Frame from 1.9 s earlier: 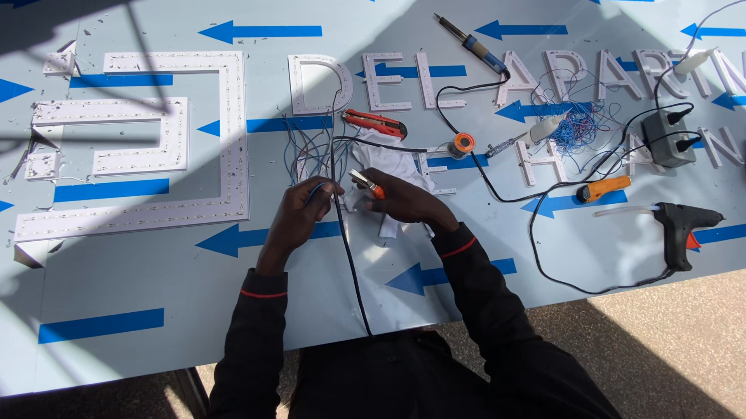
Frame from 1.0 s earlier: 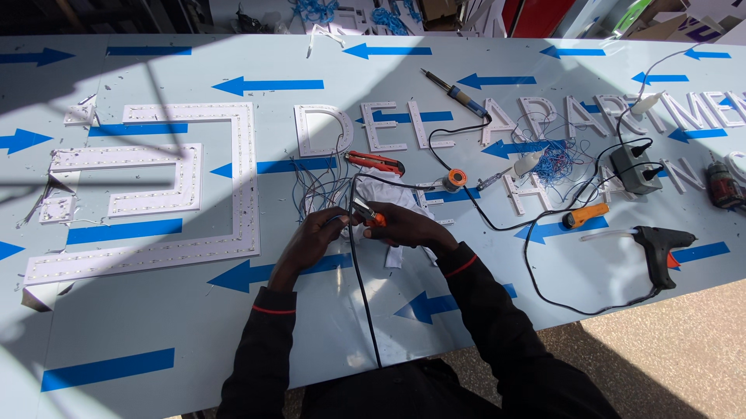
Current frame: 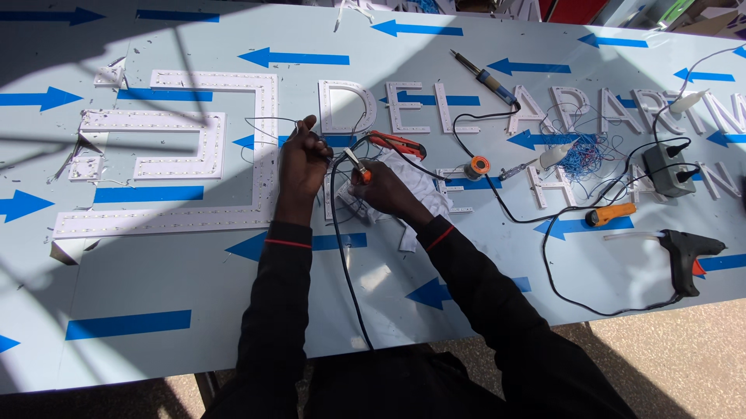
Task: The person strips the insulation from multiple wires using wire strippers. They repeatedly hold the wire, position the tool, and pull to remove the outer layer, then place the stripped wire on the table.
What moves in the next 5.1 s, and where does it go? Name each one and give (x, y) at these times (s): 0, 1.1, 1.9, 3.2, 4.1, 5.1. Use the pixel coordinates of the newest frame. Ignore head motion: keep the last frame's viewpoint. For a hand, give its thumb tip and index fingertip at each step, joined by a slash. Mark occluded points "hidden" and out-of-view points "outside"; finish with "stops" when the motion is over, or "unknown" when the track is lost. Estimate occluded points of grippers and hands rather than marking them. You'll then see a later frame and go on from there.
orange-handled pliers: (360, 169) (500, 161) (457, 117) (359, 182) (495, 133) (435, 235)
long black cable: (345, 265) (367, 238) (390, 278) (326, 281) (283, 254) (321, 260)
black cable sheath piece: (390, 144) (470, 144) (438, 105) (352, 108) (440, 64) (484, 190)
thin blue and red wire pair: hidden hidden hidden (330, 155) (288, 146) (346, 179)
left hand: (302, 122)/(316, 117) (333, 89)/(320, 93) (396, 228)/(409, 226) (336, 193)/(324, 167) (221, 168)/(223, 164) (294, 178)/(297, 175)
right hand: (349, 189)/(351, 185) (486, 177)/(484, 173) (433, 121)/(431, 112) (351, 196)/(346, 178) (463, 122)/(467, 115) (439, 252)/(426, 227)

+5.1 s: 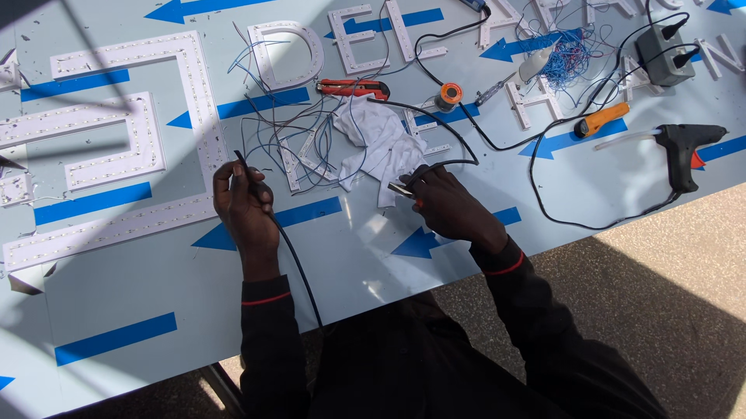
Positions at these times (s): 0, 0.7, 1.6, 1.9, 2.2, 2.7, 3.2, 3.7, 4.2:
orange-handled pliers: (410, 196) (490, 181) (455, 149) (482, 228) (465, 300) (421, 223) (454, 157) (462, 102) (401, 186)
long black cable: (291, 250) (357, 237) (385, 263) (366, 273) (357, 289) (360, 285) (269, 265) hidden hidden
black cable sheath piece: (455, 135) (461, 136) (419, 134) (460, 261) (513, 244) hidden hidden hidden hidden
thin blue and red wire pair: (297, 157) (388, 163) (384, 181) (360, 188) (361, 209) (386, 217) (319, 175) (422, 185) (394, 220)
left hand: (236, 170)/(240, 166) (345, 169)/(351, 164) (358, 206)/(350, 200) (330, 210)/(321, 203) (335, 229)/(328, 223) (362, 218)/(374, 208) (146, 192)/(157, 176) (346, 142)/(343, 128) (385, 160)/(394, 163)
right hand: (417, 212)/(399, 189) (480, 196)/(487, 176) (443, 153)/(440, 146) (472, 236)/(467, 235) (463, 316)/(469, 308) (397, 235)/(385, 208) (436, 168)/(440, 175) (437, 114)/(436, 114) (391, 195)/(391, 193)

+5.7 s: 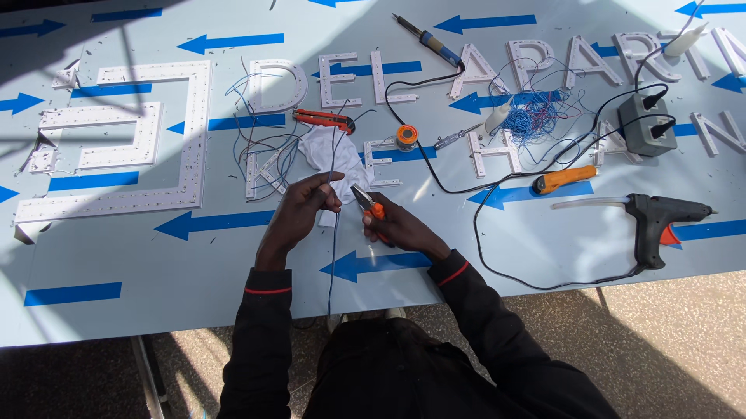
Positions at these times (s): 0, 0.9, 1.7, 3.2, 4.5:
orange-handled pliers: (371, 207) (320, 198) (329, 198) (332, 181) (376, 125)
thin blue and red wire pair: (335, 227) (312, 218) (310, 209) (277, 206) (293, 199)
left hand: (324, 187)/(341, 179) (305, 194)/(282, 152) (309, 195)/(321, 203) (269, 182)/(285, 192) (294, 210)/(304, 207)
right hand: (364, 219)/(358, 202) (318, 213)/(315, 195) (320, 199)/(322, 191) (338, 191)/(322, 180) (355, 134)/(358, 128)

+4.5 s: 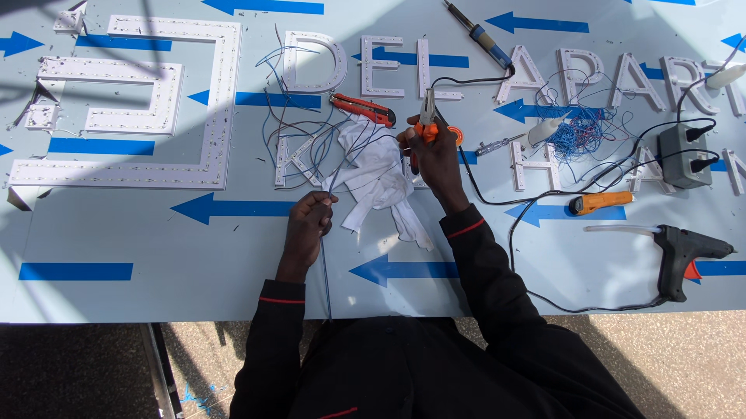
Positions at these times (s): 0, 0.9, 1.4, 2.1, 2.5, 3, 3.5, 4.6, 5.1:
orange-handled pliers: (429, 123) (345, 196) (354, 199) (402, 139) (371, 154) (384, 179) (384, 191) (416, 122) (360, 180)
long black cable: hidden hidden hidden hidden hidden hidden hidden (312, 272) (317, 256)
thin blue and red wire pair: (329, 192) (337, 197) (338, 198) (289, 230) (298, 230) (340, 197) (348, 204) (343, 162) (327, 156)
left hand: (327, 203)/(337, 200) (332, 199)/(339, 204) (339, 194)/(348, 201) (279, 180)/(292, 188) (293, 185)/(307, 193) (329, 183)/(341, 192) (346, 196)/(355, 212) (305, 200)/(320, 195) (306, 170)/(315, 158)
right hand: (406, 130)/(407, 123) (350, 212)/(346, 194) (349, 212)/(350, 199) (371, 160)/(374, 152) (387, 167)/(363, 141) (362, 192)/(357, 181) (357, 204)/(358, 189) (399, 125)/(403, 112) (355, 191)/(351, 180)

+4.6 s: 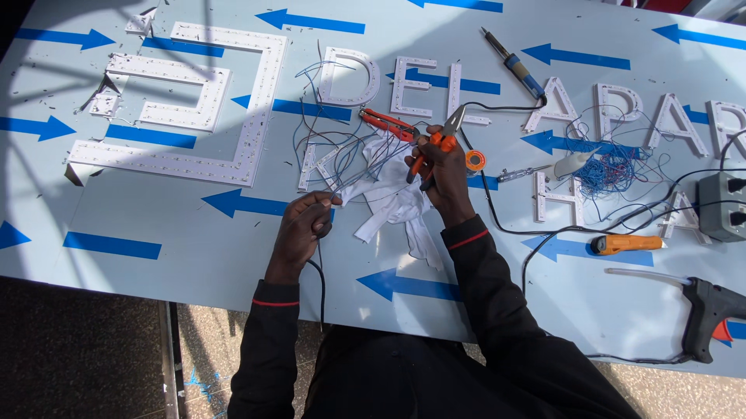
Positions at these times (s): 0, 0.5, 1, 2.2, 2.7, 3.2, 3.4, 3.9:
orange-handled pliers: (441, 142) (380, 191) (366, 199) (361, 190) (359, 215) (399, 192) (398, 189) (404, 204)
long black cable: (321, 274) (328, 259) (320, 255) (317, 264) (326, 264) (364, 268) (366, 263) (356, 246)
thin blue and red wire pair: (367, 172) (353, 165) (376, 153) stops
left hand: (324, 204)/(339, 201) (329, 176)/(339, 166) (345, 186)/(344, 157) (339, 191)/(351, 198) (330, 184)/(337, 202) (376, 164)/(388, 184) (357, 161)/(372, 180) (291, 156)/(318, 161)
right hand: (423, 143)/(430, 131) (373, 201)/(371, 191) (370, 221)/(361, 197) (351, 200)/(351, 185) (362, 223)/(358, 204) (399, 199)/(396, 183) (396, 196)/(405, 169) (365, 280)/(353, 283)

